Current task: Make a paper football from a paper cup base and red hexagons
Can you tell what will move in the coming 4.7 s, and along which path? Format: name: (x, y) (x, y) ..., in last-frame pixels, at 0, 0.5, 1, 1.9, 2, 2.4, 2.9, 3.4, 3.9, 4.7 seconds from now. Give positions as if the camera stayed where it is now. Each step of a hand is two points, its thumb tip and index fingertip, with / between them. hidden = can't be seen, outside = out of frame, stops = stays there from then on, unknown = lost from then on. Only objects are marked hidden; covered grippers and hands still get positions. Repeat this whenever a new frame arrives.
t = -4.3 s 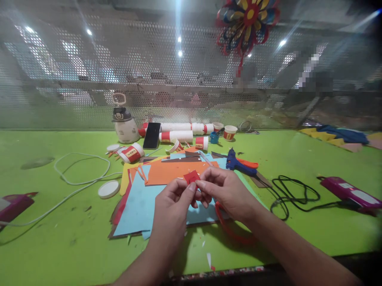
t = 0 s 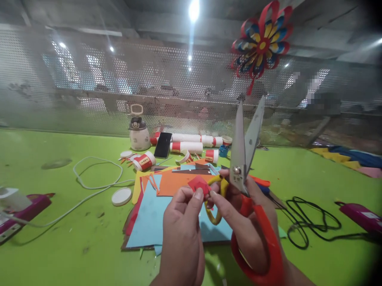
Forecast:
small red paper piece: (199, 186) (203, 188) (204, 189) stops
large scissors with red and yellow handles: (239, 179) (238, 178) (238, 178) (230, 176) (230, 175) (232, 176) (239, 181) (238, 183) (237, 180) (231, 177)
left hand: (205, 189)/(199, 199) (211, 195)/(208, 205) (211, 196)/(209, 207) (210, 194)/(210, 203) (211, 194)/(210, 203) (212, 194)/(209, 202) (214, 196)/(210, 203) (213, 197)/(210, 206) (210, 196)/(207, 203) (210, 194)/(211, 205)

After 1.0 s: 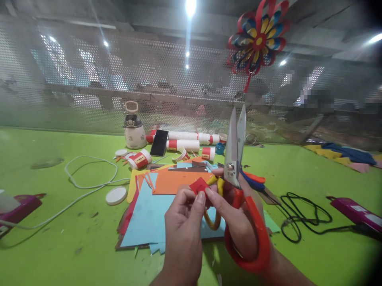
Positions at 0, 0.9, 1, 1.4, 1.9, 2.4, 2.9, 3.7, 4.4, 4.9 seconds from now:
left hand: (205, 193)/(204, 204) (205, 191)/(204, 200) (205, 192)/(204, 201) (206, 191)/(204, 200) (209, 193)/(204, 201) (208, 194)/(205, 203) (205, 193)/(202, 200) (204, 192)/(205, 202) (203, 192)/(206, 202) (200, 189)/(207, 195)

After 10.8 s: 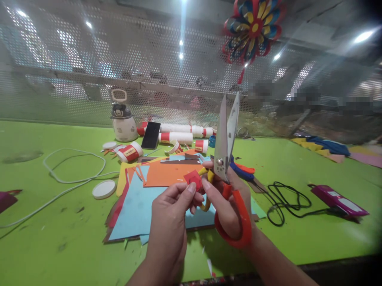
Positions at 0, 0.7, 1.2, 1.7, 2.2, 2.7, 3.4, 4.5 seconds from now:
large scissors with red and yellow handles: (221, 167) (221, 166) (219, 167) (219, 168) (219, 167) (219, 167) (217, 168) (214, 171)
left hand: (199, 184)/(198, 192) (199, 185)/(198, 192) (199, 185)/(199, 193) (199, 184)/(199, 194) (198, 199)/(199, 191) (201, 192)/(198, 194) (197, 184)/(198, 194) (191, 184)/(191, 192)
right hand: (206, 180)/(204, 167) (205, 180)/(204, 167) (204, 181)/(203, 167) (203, 183)/(202, 168) (203, 181)/(203, 168) (203, 183)/(202, 168) (203, 185)/(202, 169) (211, 179)/(201, 176)

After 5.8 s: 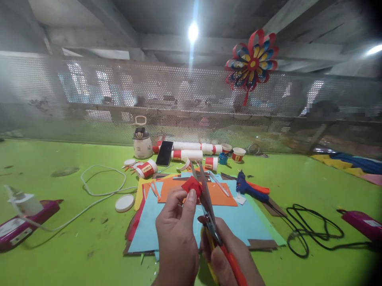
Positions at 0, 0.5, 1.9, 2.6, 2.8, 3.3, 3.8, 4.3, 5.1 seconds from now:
small red paper piece: (192, 186) (193, 186) (191, 189) (190, 205) (192, 207) (195, 205) stops
large scissors with red and yellow handles: (211, 220) (211, 218) (218, 223) (235, 258) (237, 258) (238, 255) stops
left hand: (194, 192)/(197, 201) (195, 193)/(198, 200) (194, 193)/(192, 197) (190, 208)/(186, 223) (194, 208)/(190, 224) (199, 207)/(196, 216) (199, 206)/(197, 216) (198, 206)/(197, 216) (199, 208)/(195, 219)
right hand: (213, 244)/(198, 228) (212, 238)/(197, 227) (224, 227)/(206, 228) outside/(226, 282) outside/(228, 281) (236, 280)/(219, 260) (237, 281)/(218, 258) (239, 282)/(220, 258) (250, 285)/(220, 262)

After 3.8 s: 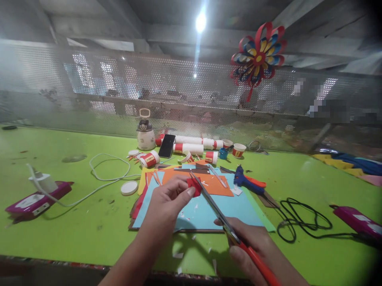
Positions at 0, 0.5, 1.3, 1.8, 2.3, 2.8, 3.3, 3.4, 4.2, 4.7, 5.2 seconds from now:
right hand: (225, 248)/(211, 232) (227, 247)/(213, 232) (235, 248)/(213, 235) stops

